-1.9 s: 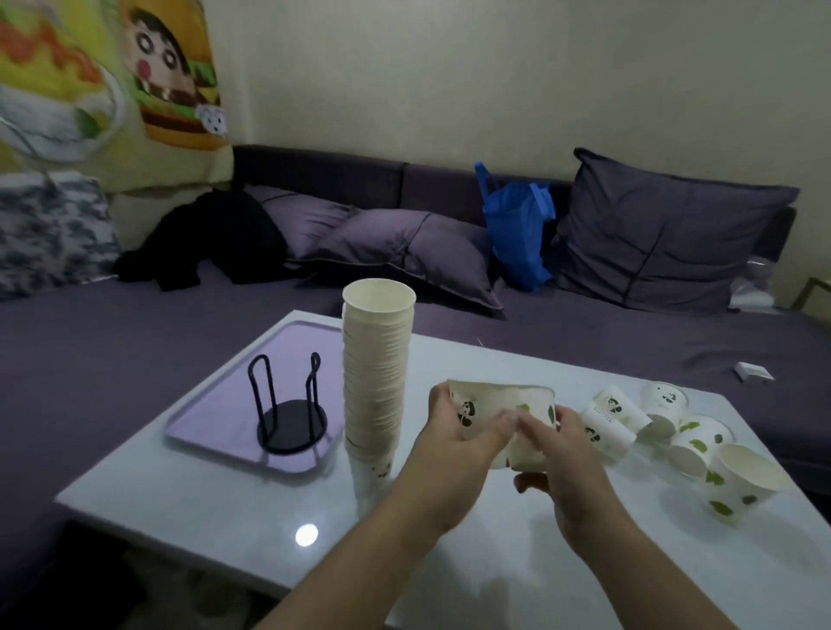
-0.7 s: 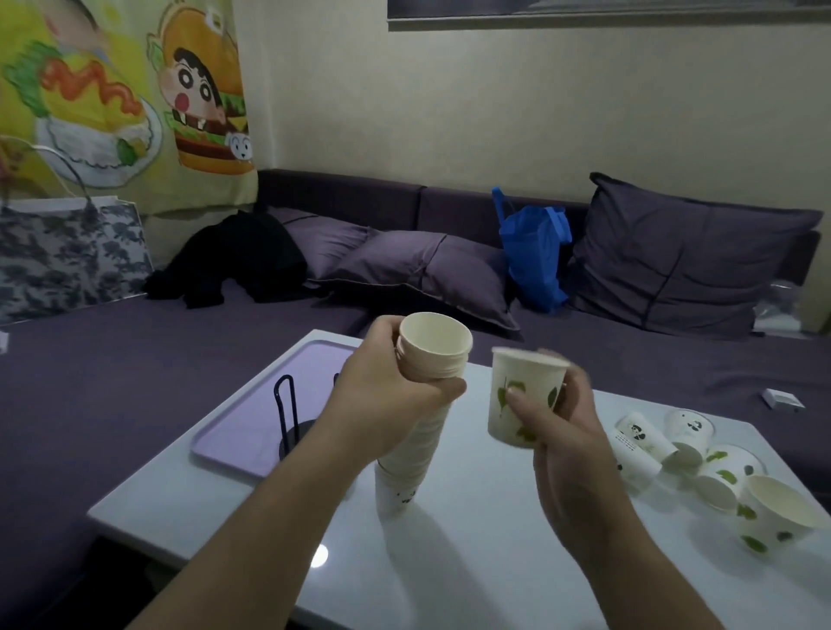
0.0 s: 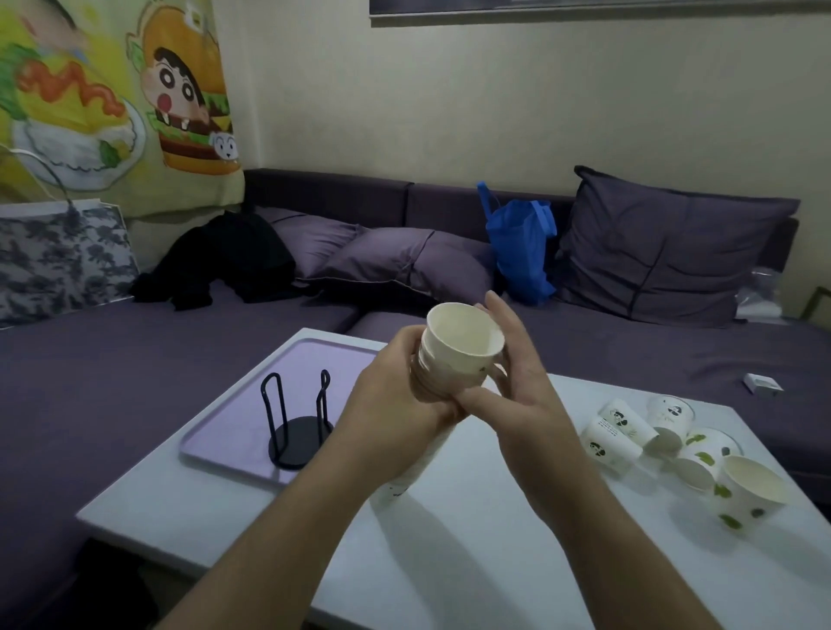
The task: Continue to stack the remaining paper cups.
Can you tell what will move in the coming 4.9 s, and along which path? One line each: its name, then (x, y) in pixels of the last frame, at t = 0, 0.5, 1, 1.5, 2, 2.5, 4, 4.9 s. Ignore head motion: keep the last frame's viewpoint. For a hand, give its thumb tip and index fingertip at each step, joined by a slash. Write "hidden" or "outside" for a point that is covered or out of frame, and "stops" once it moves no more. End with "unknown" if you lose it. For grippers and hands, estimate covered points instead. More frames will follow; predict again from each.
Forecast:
tall stack of paper cups: (430, 413) (385, 400) (388, 390) (388, 390) (388, 390) (388, 390) (388, 390) (384, 408)
panda print paper cup: (610, 446) (610, 446) (610, 446) (610, 446) (561, 449) (533, 465) (388, 248) (384, 321)
panda print paper cup: (627, 422) (627, 422) (627, 422) (627, 422) (627, 422) (625, 426) (513, 432) (427, 235)
left hand: (465, 405)/(452, 345) (416, 378)/(368, 335) (497, 458)/(497, 447) (545, 468)/(545, 460) (554, 455)/(528, 461) (531, 444)/(535, 458) (423, 274)/(381, 225) (407, 351)/(369, 305)
right hand: (455, 392)/(484, 294) (435, 428)/(456, 340) (528, 452)/(531, 407) (606, 478)/(620, 424) (548, 466)/(561, 445) (604, 443)/(622, 393) (501, 443)/(497, 419) (409, 260)/(433, 226)

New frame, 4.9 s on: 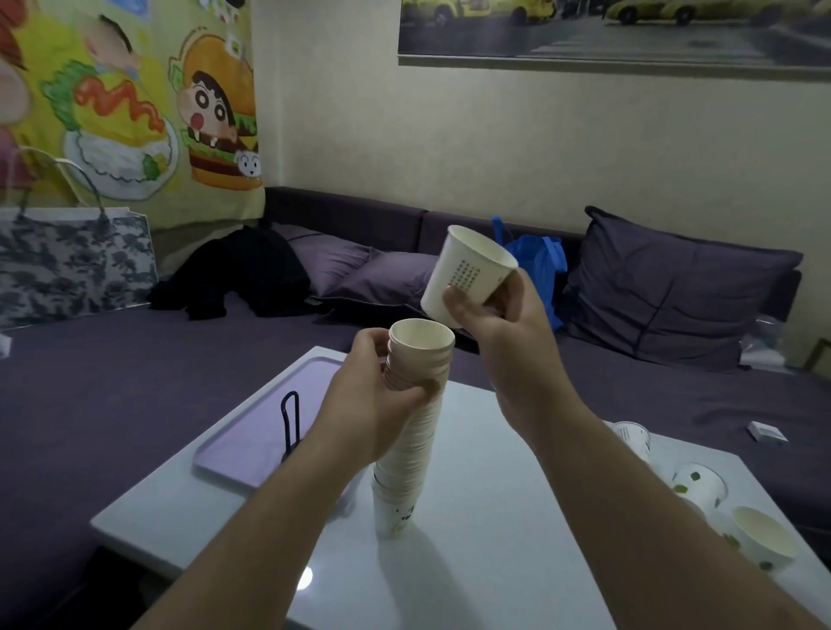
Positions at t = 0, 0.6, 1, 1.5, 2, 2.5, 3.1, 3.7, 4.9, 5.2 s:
tall stack of paper cups: (408, 435) (418, 415) (418, 415) (418, 415) (418, 415) (418, 415) (418, 415) (418, 415) (415, 429) (407, 423)
panda print paper cup: (632, 440) (632, 440) (632, 440) (612, 443) (556, 515) (563, 517) (561, 498) (473, 329) hidden hidden
green leaf print paper cup: (697, 490) (697, 490) (697, 490) (697, 490) (697, 490) (650, 481) (580, 468) (557, 419) (428, 335) hidden
left hand: (436, 382)/(401, 335) (458, 375)/(445, 344) (532, 478)/(539, 471) (519, 479)/(527, 472) (563, 510)/(534, 495) (562, 522)/(532, 489) (567, 489)/(545, 476) (505, 338)/(469, 298) (455, 379)/(418, 340) (458, 386)/(390, 306)
right hand: (446, 298)/(468, 267) (488, 427)/(500, 395) (579, 482)/(588, 454) (600, 456)/(600, 427) (551, 482)/(543, 485) (683, 494)/(701, 447) (568, 508)/(579, 431) (543, 406)/(569, 396) (411, 340)/(458, 266) (452, 382)/(482, 305)

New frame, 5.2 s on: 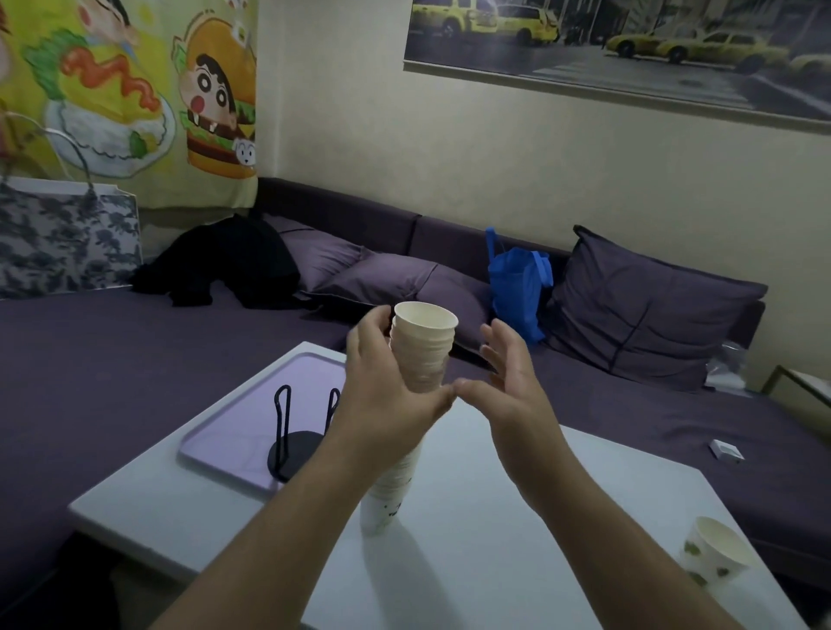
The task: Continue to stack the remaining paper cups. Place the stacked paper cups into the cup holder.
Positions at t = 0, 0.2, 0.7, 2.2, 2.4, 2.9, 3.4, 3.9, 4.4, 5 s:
tall stack of paper cups: (405, 422) (414, 412) (414, 412) (414, 412) (414, 412) (406, 411) (411, 398) (473, 399) (549, 413) (545, 421)
green leaf print paper cup: (712, 553) (712, 553) (712, 553) (543, 365) (512, 274) (428, 326) hidden hidden hidden hidden
left hand: (461, 389)/(399, 309) (469, 386)/(436, 308) (555, 536)/(549, 489) (510, 438)/(491, 375) (428, 401)/(418, 362) (405, 401)/(384, 375) (386, 481)/(380, 431) (450, 503)/(447, 442) (518, 503)/(519, 449) (375, 466)/(376, 476)
right hand: (456, 386)/(486, 315) (500, 421)/(516, 372) (624, 542)/(655, 504) (517, 380)/(548, 348) (491, 287)/(521, 265) (434, 366)/(449, 316) (385, 485)/(410, 428) (438, 486)/(466, 432) (508, 496)/(532, 449) (465, 553)/(461, 570)

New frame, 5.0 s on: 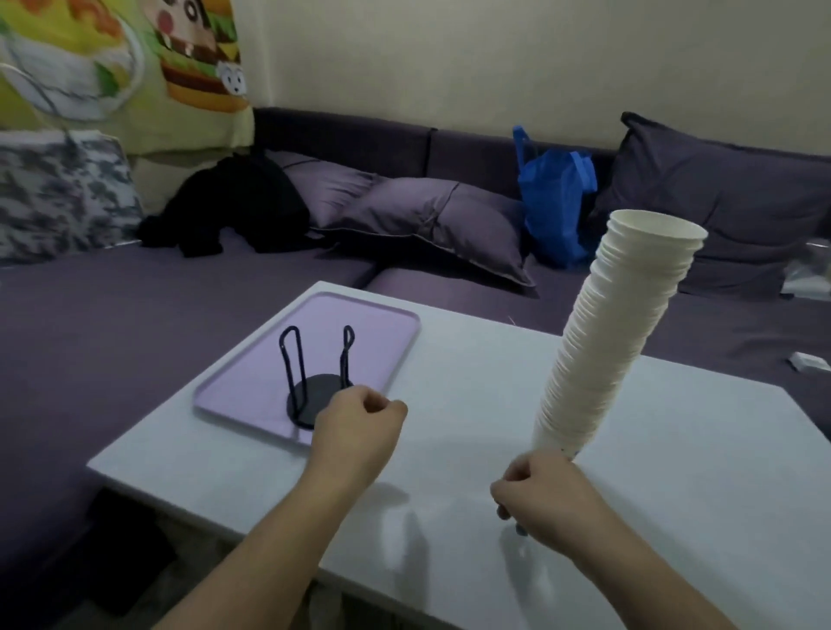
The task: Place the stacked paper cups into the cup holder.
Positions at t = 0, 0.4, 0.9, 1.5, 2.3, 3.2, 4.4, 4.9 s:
tall stack of paper cups: (605, 344) (605, 344) (605, 344) (605, 344) (605, 344) (571, 359) (573, 289) (532, 315)
black wire cup holder: (318, 387) (318, 387) (334, 377) (466, 468) (488, 479) stops
left hand: (395, 408)/(397, 420) (278, 411)/(269, 381) (299, 406)/(305, 382) (424, 490)/(419, 494) (579, 304)/(642, 201) (452, 277)/(461, 327) (516, 451)/(493, 390) (505, 467)/(492, 403)
right hand: (507, 497)/(504, 516) (341, 432)/(367, 381) (337, 419)/(362, 370) (466, 528)/(474, 461) (563, 482)/(586, 431) (694, 396)/(688, 378) (580, 292)/(592, 250) (528, 327)/(543, 280)

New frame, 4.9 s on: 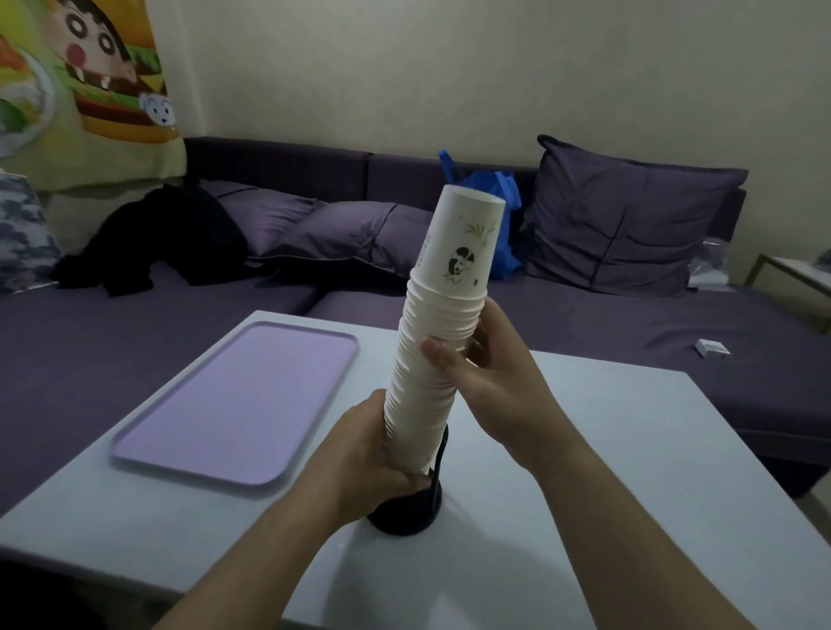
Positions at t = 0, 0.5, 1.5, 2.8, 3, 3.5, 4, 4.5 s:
tall stack of paper cups: (439, 331) (413, 376) (414, 370) (242, 329) (246, 324) (248, 320) stops
black wire cup holder: (408, 498) (408, 498) (398, 492) (247, 440) (246, 430) stops
left hand: (425, 478)/(411, 418) (423, 476)/(408, 400) (389, 531)/(376, 472) (245, 462)/(241, 414) (236, 451)/(239, 407) (247, 442)/(241, 390) (240, 457)/(240, 399) (239, 459)/(241, 409)
right hand: (425, 344)/(439, 299) (403, 391)/(412, 342) (414, 522)/(410, 457) (252, 441)/(248, 402) (252, 432)/(246, 402) (250, 435)/(255, 392) (252, 450)/(256, 388) (271, 455)/(247, 403)

